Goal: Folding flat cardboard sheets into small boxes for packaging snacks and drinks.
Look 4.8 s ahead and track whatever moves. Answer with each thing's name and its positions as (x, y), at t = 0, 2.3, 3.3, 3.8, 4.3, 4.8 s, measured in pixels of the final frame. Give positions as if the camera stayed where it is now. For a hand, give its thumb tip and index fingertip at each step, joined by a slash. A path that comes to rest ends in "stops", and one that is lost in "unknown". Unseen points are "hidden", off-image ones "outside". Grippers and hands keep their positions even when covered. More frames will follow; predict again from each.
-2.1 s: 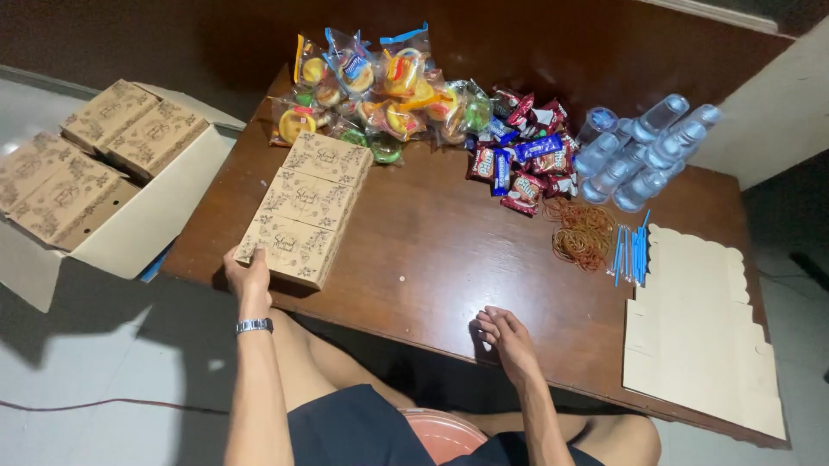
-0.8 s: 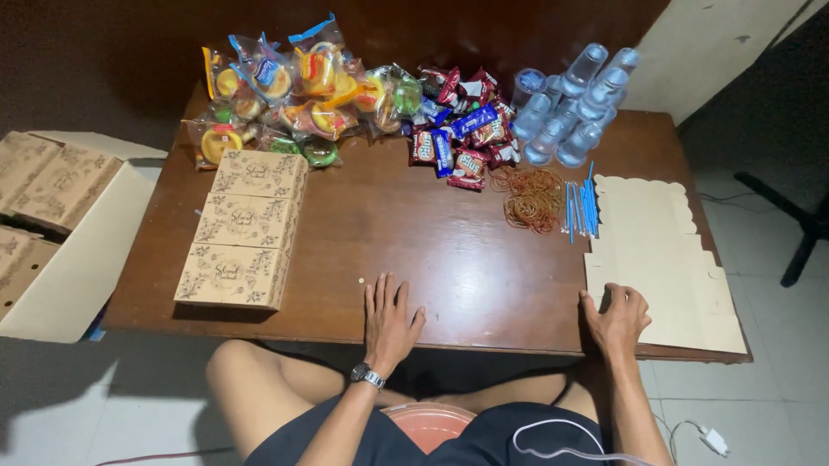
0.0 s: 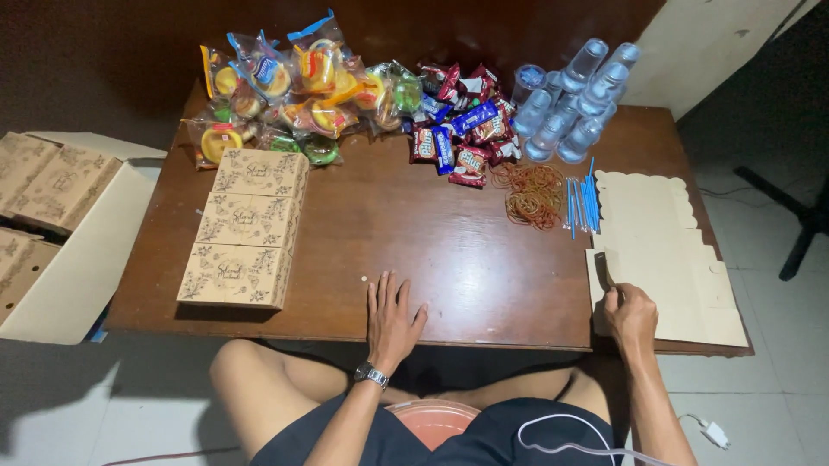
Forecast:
flat die-cut cardboard box sheet: (661, 259) (785, 180) (474, 268) (472, 268) (460, 257) (454, 255)
left hand: (425, 307)/(408, 283) (625, 332)/(629, 303) (406, 274)/(415, 261) (412, 285)/(401, 262) (410, 284)/(404, 258) (432, 352)/(436, 300)
right hand: (616, 292)/(615, 289) outside (447, 358)/(446, 311) (438, 359)/(444, 313) (453, 350)/(454, 314) (462, 349)/(464, 303)

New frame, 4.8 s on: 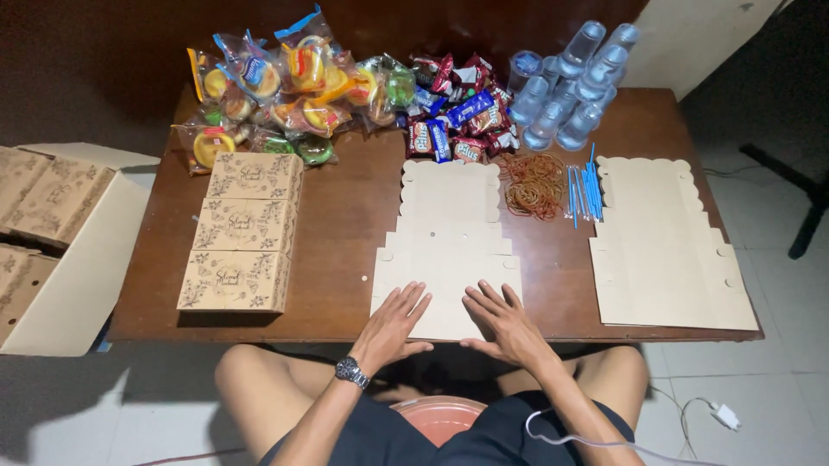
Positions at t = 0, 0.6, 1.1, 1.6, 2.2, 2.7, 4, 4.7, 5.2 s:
flat die-cut cardboard box sheet: (449, 250) (448, 249) (450, 238) (450, 232) stops
left hand: (432, 349)/(433, 296) (429, 343)/(425, 295) (428, 315)/(428, 280) (439, 323)/(427, 271) (436, 318)/(430, 276) (390, 307)/(405, 286) (412, 279)/(405, 266) (455, 281)/(442, 268) (432, 281)/(422, 273)
right hand: (461, 344)/(462, 298) (473, 338)/(474, 294) (476, 326)/(475, 280) (475, 321)/(471, 277) (490, 313)/(475, 279) (512, 303)/(495, 282) (492, 278)/(502, 268) (463, 279)/(482, 269) (472, 279)/(497, 263)

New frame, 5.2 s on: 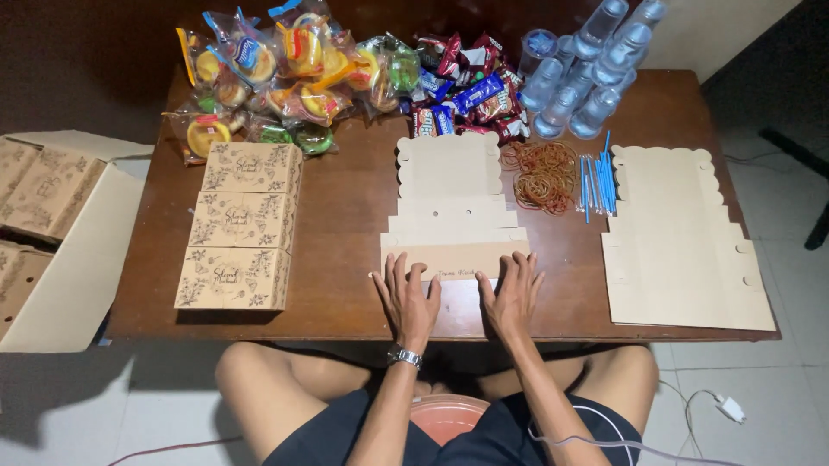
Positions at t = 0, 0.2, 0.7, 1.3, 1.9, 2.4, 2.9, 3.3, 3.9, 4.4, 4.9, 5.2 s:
flat die-cut cardboard box sheet: (452, 224) (452, 225) (451, 225) (453, 225) (453, 227) (451, 229) (451, 227) (451, 225) (451, 227) (451, 236) (448, 253) (446, 258)
left hand: (436, 280)/(425, 271) (404, 280)/(395, 275) (384, 278)/(375, 271) (516, 312)/(515, 279) (405, 311)/(407, 284) (404, 316)/(406, 286) (406, 298)/(404, 286) (414, 282)/(417, 253) (419, 287)/(417, 251) (413, 300)/(407, 259) (370, 298)/(393, 278) (379, 298)/(391, 286)
right hand: (477, 277)/(503, 260) (499, 272)/(523, 256) (523, 272)/(535, 261) (523, 273)/(539, 259) (522, 274)/(540, 260) (413, 308)/(416, 286) (493, 290)/(500, 274) (482, 285)/(483, 253) (481, 287)/(479, 255) (514, 283)/(500, 267) (523, 299)/(506, 273) (524, 295)/(510, 279)

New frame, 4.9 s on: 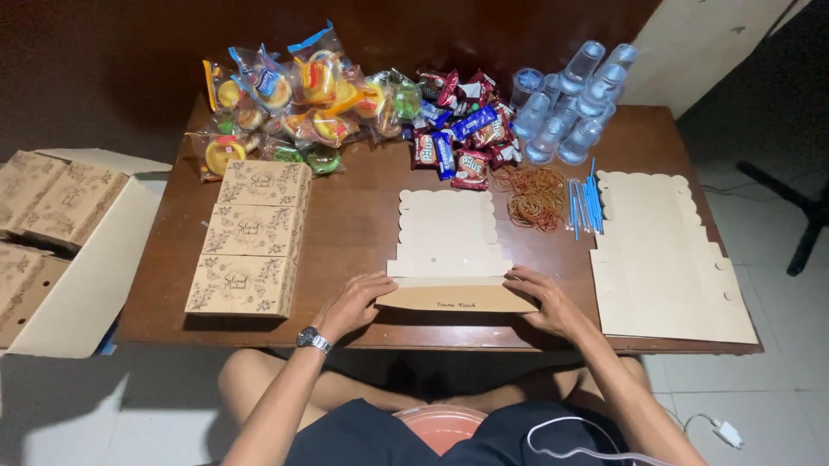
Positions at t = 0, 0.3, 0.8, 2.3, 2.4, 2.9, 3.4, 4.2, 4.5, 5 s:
left hand: (373, 308)/(396, 289) (382, 307)/(394, 297) (391, 276)/(379, 279) (442, 287)/(413, 270) (442, 288)/(413, 270) (441, 288)/(411, 270) (497, 316)/(495, 286) (409, 304)/(405, 291) (422, 281)/(412, 275) (425, 244)/(435, 206)
right hand: (519, 310)/(503, 285) (520, 306)/(507, 291) (504, 277)/(518, 262) (450, 287)/(487, 268) (450, 287)/(487, 269) (493, 283)/(509, 271) (496, 281)/(511, 271) (494, 282)/(510, 272) (480, 281)/(474, 270) (481, 251)/(449, 208)

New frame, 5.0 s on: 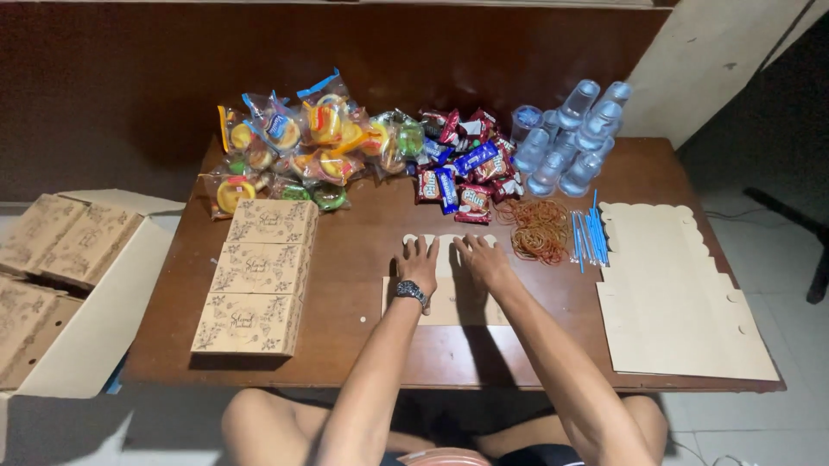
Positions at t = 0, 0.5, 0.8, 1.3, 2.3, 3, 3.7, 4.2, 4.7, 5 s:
left hand: (427, 278)/(437, 240) (420, 283)/(449, 235) (417, 290)/(447, 233) (416, 286)/(435, 246) (422, 285)/(434, 261) (420, 304)/(431, 257) (483, 272)/(485, 246) (457, 274)/(455, 245) (418, 272)/(414, 246) (416, 278)/(415, 248)
right hand: (484, 284)/(452, 241) (475, 273)/(452, 238) (482, 288)/(448, 237) (472, 275)/(449, 245) (454, 299)/(436, 250) (472, 305)/(475, 247) (478, 299)/(483, 251) (471, 303)/(485, 247) (469, 303)/(484, 246) (468, 276)/(478, 255)

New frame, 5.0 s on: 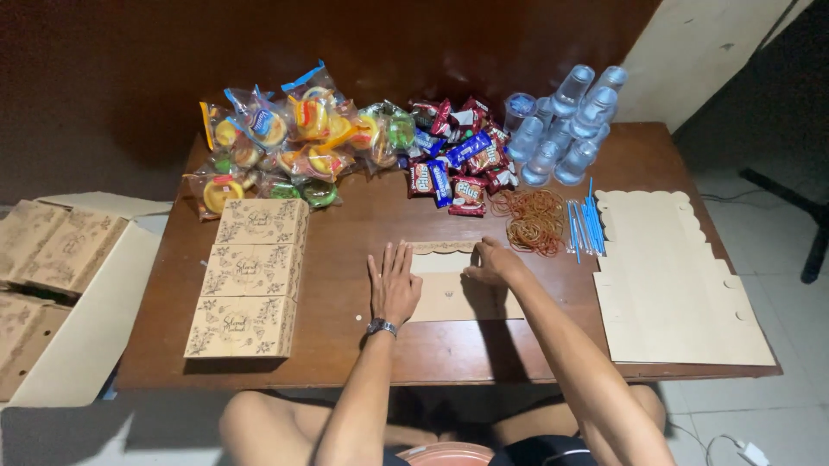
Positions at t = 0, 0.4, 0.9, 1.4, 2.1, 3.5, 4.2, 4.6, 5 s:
flat die-cut cardboard box sheet: (446, 281) (440, 282) (441, 283) (450, 303) (448, 319) stops
left hand: (412, 277)/(411, 246) (412, 278)/(409, 248) (453, 316)/(443, 273) (437, 365)/(451, 354) (448, 369)/(450, 355) (443, 311)/(435, 284) (454, 299)/(445, 281) (487, 296)/(479, 275) (440, 300)/(433, 278)
right hand: (466, 272)/(475, 250) (450, 249)/(448, 245) (454, 240)/(448, 240) (461, 232)/(450, 234) (462, 317)/(452, 306) (418, 302)/(429, 276) (478, 292)/(489, 269) (486, 298)/(490, 270) (477, 294)/(489, 270)

